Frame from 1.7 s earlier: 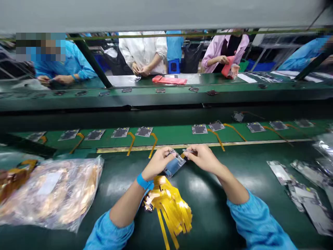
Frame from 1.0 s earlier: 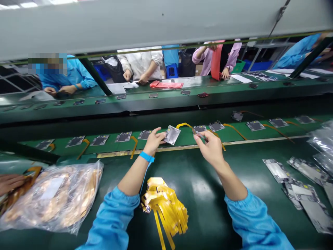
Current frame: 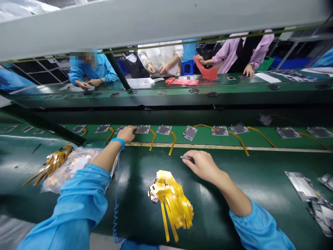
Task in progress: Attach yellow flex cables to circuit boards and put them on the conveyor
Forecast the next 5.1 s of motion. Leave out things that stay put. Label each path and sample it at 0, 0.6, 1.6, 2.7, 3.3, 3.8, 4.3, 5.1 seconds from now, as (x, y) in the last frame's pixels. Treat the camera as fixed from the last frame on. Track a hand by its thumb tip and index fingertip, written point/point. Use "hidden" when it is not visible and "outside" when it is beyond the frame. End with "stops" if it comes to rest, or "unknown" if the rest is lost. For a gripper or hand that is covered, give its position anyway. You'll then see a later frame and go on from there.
grey circuit board: (120, 130) (125, 130) (128, 130) (175, 141) (173, 140) (170, 153) (171, 156) (172, 159)
yellow flex cable: hidden (167, 183) (181, 194) hidden hidden (199, 174) (199, 175) (202, 180)
small grey pry tool: (186, 158) (171, 180) (174, 174) (184, 158) (183, 160) (194, 151) (192, 154) (191, 158)
left hand: (132, 136)/(136, 128) (124, 138)/(128, 128) (130, 133)/(129, 127) (176, 145)/(178, 141) (174, 145)/(178, 142) (176, 150)/(175, 153) (178, 154)/(176, 157) (179, 157)/(177, 161)
right hand: (184, 159)/(182, 161) (170, 185)/(171, 182) (171, 176)/(170, 178) (184, 157)/(181, 158) (181, 160)/(180, 161) (190, 153)/(186, 152) (189, 155)/(186, 156) (188, 159)/(187, 161)

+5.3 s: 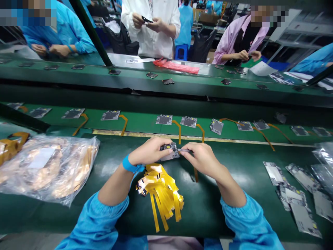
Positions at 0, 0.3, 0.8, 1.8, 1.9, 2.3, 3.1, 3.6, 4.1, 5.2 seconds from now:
grey circuit board: (169, 152) (169, 151) (169, 151) (171, 148) (171, 148) (157, 119) (163, 121) stops
grey circuit board: (275, 174) (275, 174) (275, 174) (275, 174) (275, 174) (275, 174) (275, 174) (261, 169) (202, 138) (141, 126)
yellow flex cable: (196, 172) (195, 172) (194, 173) (195, 146) (194, 144) (168, 104) (176, 109) stops
small grey pry tool: (185, 150) (185, 150) (184, 151) (193, 142) (192, 141) (205, 136) (227, 151) hidden hidden hidden
left hand: (173, 150)/(172, 154) (175, 150)/(171, 153) (177, 152)/(167, 152) (175, 145)/(172, 147) (173, 146)/(174, 144) (155, 118)/(153, 115) (154, 119)/(151, 119) (156, 121)/(154, 120) (167, 129)/(167, 127) (147, 111)/(148, 119)
right hand: (181, 152)/(180, 155) (182, 151)/(180, 154) (181, 152)/(179, 155) (187, 146)/(184, 141) (189, 143)/(187, 138) (199, 134)/(200, 131) (225, 152)/(224, 149) (258, 165)/(264, 161) (207, 133)/(212, 139) (167, 177)/(167, 174)

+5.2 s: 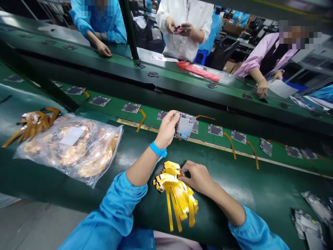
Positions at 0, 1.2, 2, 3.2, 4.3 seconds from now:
grey circuit board: (185, 126) (206, 134) (212, 135) (211, 149) (209, 150)
yellow flex cable: (182, 179) hidden (216, 144) (229, 174) (228, 179)
left hand: (181, 111)/(178, 119) (198, 136)/(196, 136) (198, 135)/(196, 135) (200, 147)/(198, 149) (196, 150)/(189, 146)
right hand: (181, 178)/(181, 175) (206, 151)/(201, 151) (206, 152)/(199, 152) (206, 151)/(202, 151) (203, 152)/(199, 153)

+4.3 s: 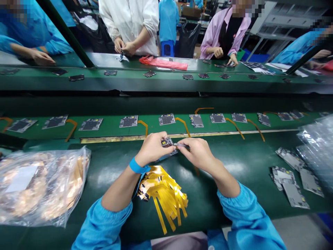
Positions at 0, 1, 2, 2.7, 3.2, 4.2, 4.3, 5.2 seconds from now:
grey circuit board: (168, 147) (151, 123) (163, 118) stops
grey circuit board: (91, 124) (91, 124) (91, 124) (112, 125) (112, 126) hidden hidden hidden
yellow flex cable: (197, 169) (157, 104) (175, 105) stops
yellow flex cable: hidden hidden hidden (164, 177) (160, 176) hidden hidden (189, 157)
small grey pry tool: (182, 145) (190, 135) (181, 149) (166, 171) (164, 172) (178, 147) (177, 148) (188, 143)
left hand: (172, 146)/(163, 145) (146, 118)/(145, 117) (141, 132)/(139, 131) (114, 134)/(118, 121) (115, 129)/(114, 120) (169, 135)/(171, 134) (169, 135)/(170, 134) (169, 140)/(167, 142)
right hand: (179, 146)/(176, 148) (188, 136)/(186, 134) (180, 151)/(179, 150) (166, 178)/(165, 174) (166, 177)/(166, 177) (178, 146)/(177, 148) (177, 148)/(176, 149) (182, 144)/(180, 148)

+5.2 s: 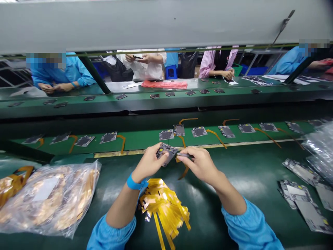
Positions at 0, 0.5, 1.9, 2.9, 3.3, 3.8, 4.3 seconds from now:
grey circuit board: (166, 153) (165, 156) (170, 160) (169, 161) (168, 160) (171, 157) (178, 135)
yellow flex cable: (185, 169) (188, 176) hidden hidden (180, 155) (186, 147) (187, 123)
small grey pry tool: (184, 155) (182, 158) (183, 157) (183, 157) (183, 154) (191, 145) (186, 151)
left hand: (168, 152)/(166, 155) (169, 154)/(166, 157) (173, 162)/(169, 165) (176, 161)/(167, 166) (176, 158)/(167, 163) (171, 156)/(171, 150) (151, 135)/(148, 129)
right hand: (178, 156)/(177, 160) (176, 161)/(177, 164) (180, 159)/(179, 161) (180, 159)/(178, 161) (180, 157)/(179, 158) (188, 147)/(187, 145) (185, 154)/(183, 153)

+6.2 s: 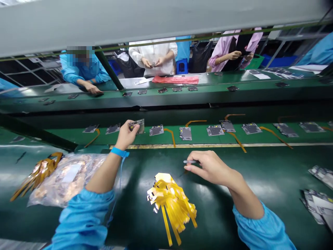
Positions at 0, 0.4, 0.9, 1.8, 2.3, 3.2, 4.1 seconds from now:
grey circuit board: (137, 126) (176, 143) (178, 143) (178, 155) (178, 156) stops
yellow flex cable: (183, 174) (181, 170) (184, 163) (188, 153) (189, 158) hidden hidden
small grey pry tool: (189, 162) (194, 158) (188, 160) (193, 152) (191, 156) stops
left hand: (137, 126)/(135, 126) (169, 137)/(165, 136) (176, 147)/(176, 146) (179, 152)/(179, 155) (180, 155)/(179, 158) (180, 157)/(181, 159) (182, 159)/(180, 160)
right hand: (187, 166)/(189, 167) (190, 161)/(189, 162) (186, 160)/(187, 160) (191, 153)/(186, 153) (190, 157)/(186, 158) (190, 157)/(188, 159) (190, 157)/(189, 160)

